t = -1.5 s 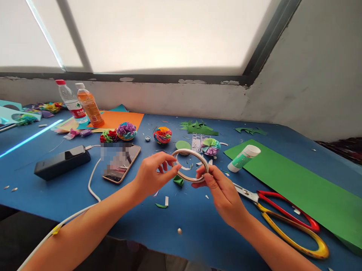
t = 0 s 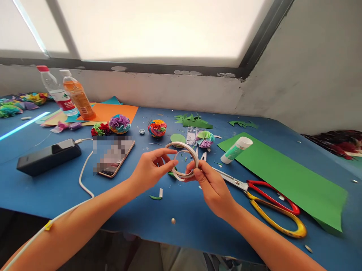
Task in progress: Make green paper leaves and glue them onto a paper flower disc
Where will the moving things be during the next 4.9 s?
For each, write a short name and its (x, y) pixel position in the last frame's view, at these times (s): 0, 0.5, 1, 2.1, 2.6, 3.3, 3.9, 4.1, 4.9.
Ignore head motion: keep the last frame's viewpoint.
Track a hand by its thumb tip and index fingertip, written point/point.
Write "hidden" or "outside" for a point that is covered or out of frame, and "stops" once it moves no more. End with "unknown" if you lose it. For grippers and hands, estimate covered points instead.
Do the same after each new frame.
white tape roll: (182, 160) (182, 161) (185, 159) (184, 155) (181, 156) (185, 151) (177, 160) (176, 160) (189, 162)
left hand: (177, 161)/(176, 154) (170, 171)/(173, 171) (169, 164)/(160, 175) (175, 167)/(168, 176) (175, 169)/(179, 158) (172, 161)/(171, 161) (166, 153)/(162, 154) (164, 150)/(162, 145) (178, 160)/(175, 166)
right hand: (193, 168)/(187, 171) (197, 161)/(187, 158) (201, 156)/(193, 159) (197, 165)/(192, 156) (194, 165)/(186, 155) (196, 161)/(192, 153) (187, 173)/(183, 166) (188, 172)/(183, 165) (202, 154)/(195, 155)

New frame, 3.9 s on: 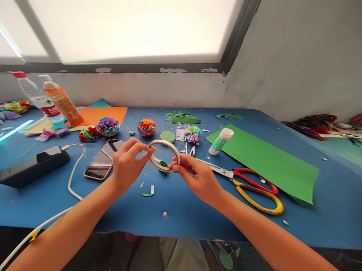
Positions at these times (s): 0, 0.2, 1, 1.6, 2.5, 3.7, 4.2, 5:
white tape roll: (164, 155) (163, 155) (173, 156) (166, 157) (169, 158) (171, 160) (171, 161) (190, 214)
left hand: (153, 150)/(149, 151) (151, 147)/(150, 142) (161, 155)/(161, 161) (167, 162)/(170, 161) (171, 171)/(176, 163) (169, 176)/(173, 179) (168, 177)/(172, 179) (186, 249)/(190, 242)
right hand: (174, 166)/(169, 161) (174, 165)/(169, 159) (186, 147)/(181, 148) (170, 173)/(170, 168) (175, 167)/(175, 172) (181, 161)/(176, 151) (181, 162)/(179, 153) (196, 142)/(195, 146)

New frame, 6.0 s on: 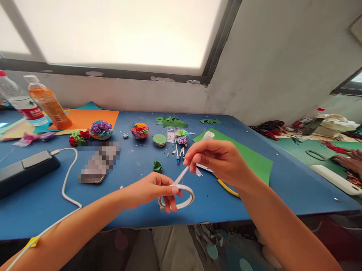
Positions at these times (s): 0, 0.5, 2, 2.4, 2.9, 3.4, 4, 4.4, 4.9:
white tape roll: (176, 197) (170, 177) (161, 152) (161, 156) (162, 158) (160, 159) (164, 160) (153, 159) (138, 151)
red and yellow scissors: (217, 175) (217, 175) (212, 175) (202, 175) (196, 175) (195, 176) (198, 174) (201, 161) (188, 164)
white tape strip: (181, 176) (188, 165) (174, 138) (178, 143) (176, 142) (172, 143) (172, 141) (178, 131) (155, 150)
left hand: (180, 187)/(179, 198) (171, 171)/(175, 180) (161, 158)/(166, 157) (163, 162)/(167, 169) (165, 163)/(169, 171) (165, 164)/(169, 169) (165, 164)/(170, 164) (157, 155)/(153, 162) (150, 142)/(156, 146)
right hand: (192, 156)/(189, 159) (216, 163)/(211, 161) (207, 187)/(216, 170) (199, 187)/(206, 171) (196, 185)/(201, 172) (193, 186)/(201, 172) (196, 182)/(201, 175) (199, 169)/(205, 163) (191, 165)/(195, 159)

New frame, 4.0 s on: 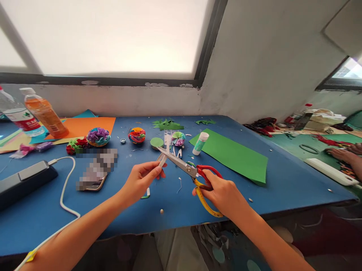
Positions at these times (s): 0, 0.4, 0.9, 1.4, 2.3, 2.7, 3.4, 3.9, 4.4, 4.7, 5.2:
white tape roll: (161, 163) (150, 163) (135, 156) stops
red and yellow scissors: (195, 174) (197, 161) (185, 164) (182, 164) (180, 167) stops
white tape strip: (168, 143) (174, 133) (152, 154) (140, 146) (157, 158) (160, 162) (161, 162) (165, 165) (163, 171) (162, 172) (146, 159)
left hand: (161, 166)/(167, 166) (154, 158)/(151, 165) (146, 146)/(153, 149) (145, 147)/(149, 150) (157, 162)/(157, 150) (158, 165)/(159, 153) (158, 165)/(157, 166) (159, 167)/(160, 166) (160, 173)/(163, 173) (161, 172)/(162, 176) (152, 154)/(151, 154)
right hand: (194, 182)/(199, 175) (196, 169)/(202, 163) (188, 166)/(191, 159) (187, 170)/(188, 162) (182, 161)/(182, 161) (163, 164)/(161, 159) (170, 161)/(166, 155) (168, 168)/(166, 160) (166, 171)/(164, 170) (165, 173)/(166, 173) (168, 178)/(164, 174)

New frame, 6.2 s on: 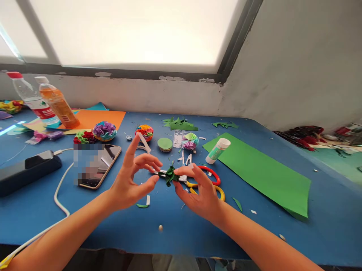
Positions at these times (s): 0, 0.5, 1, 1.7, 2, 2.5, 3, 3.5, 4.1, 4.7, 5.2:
folded green paper piece: (169, 175) (170, 178) (171, 180) (172, 180) (172, 180) (171, 182) (173, 179) (169, 178) (168, 175) (172, 185) (169, 181)
white tape strip: (144, 143) (149, 151) (152, 155) (150, 155) (151, 156) (152, 160) (152, 157) (149, 151) (148, 149) (154, 155) (155, 156)
short white tape strip: (189, 160) (189, 160) (191, 161) (192, 163) (193, 163) (192, 163) (194, 163) (196, 168) (196, 155) (187, 158) (180, 157)
left hand: (156, 175)/(137, 133) (160, 180)/(144, 141) (161, 183)/(151, 145) (164, 192)/(149, 147) (165, 193)/(150, 149) (165, 193)/(151, 153) (164, 187)/(152, 148) (159, 176)/(147, 142) (159, 175)/(147, 140) (166, 186)/(154, 146) (165, 179)/(153, 146)
right hand: (177, 181)/(193, 164) (177, 183)/(192, 161) (177, 185)/(191, 161) (177, 188)/(197, 162) (178, 188)/(198, 162) (176, 189)/(196, 163) (180, 186)/(199, 160) (179, 191)/(203, 166) (176, 189)/(198, 152) (177, 183)/(187, 152) (170, 181)/(179, 152)

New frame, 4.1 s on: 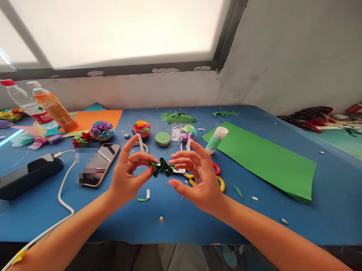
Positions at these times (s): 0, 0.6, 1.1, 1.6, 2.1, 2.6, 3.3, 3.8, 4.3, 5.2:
folded green paper piece: (162, 167) (167, 177) (165, 173) (168, 171) (168, 175) (169, 176) (168, 174) (165, 169) (167, 176) (165, 183)
white tape strip: (141, 143) (147, 148) (149, 150) (152, 151) (155, 157) (156, 159) (154, 157) (151, 152) (152, 153) (156, 157)
short white tape strip: (188, 145) (181, 149) (175, 149) (177, 147) (175, 144) (173, 145) (171, 145) (164, 165) (169, 171) hidden
left hand: (154, 168)/(139, 134) (161, 178)/(145, 139) (161, 172)/(147, 140) (164, 171)/(151, 142) (166, 170)/(156, 149) (165, 173)/(160, 152) (165, 171)/(157, 149) (164, 167)/(152, 145) (163, 173)/(151, 145) (158, 177)/(157, 148)
right hand: (171, 180)/(190, 141) (173, 175)/(179, 143) (166, 173)/(174, 144) (168, 167)/(174, 144) (167, 168)/(173, 141) (165, 167)/(172, 139) (168, 165)/(171, 141) (169, 169)/(161, 169) (175, 169)/(171, 164) (173, 174)/(170, 180)

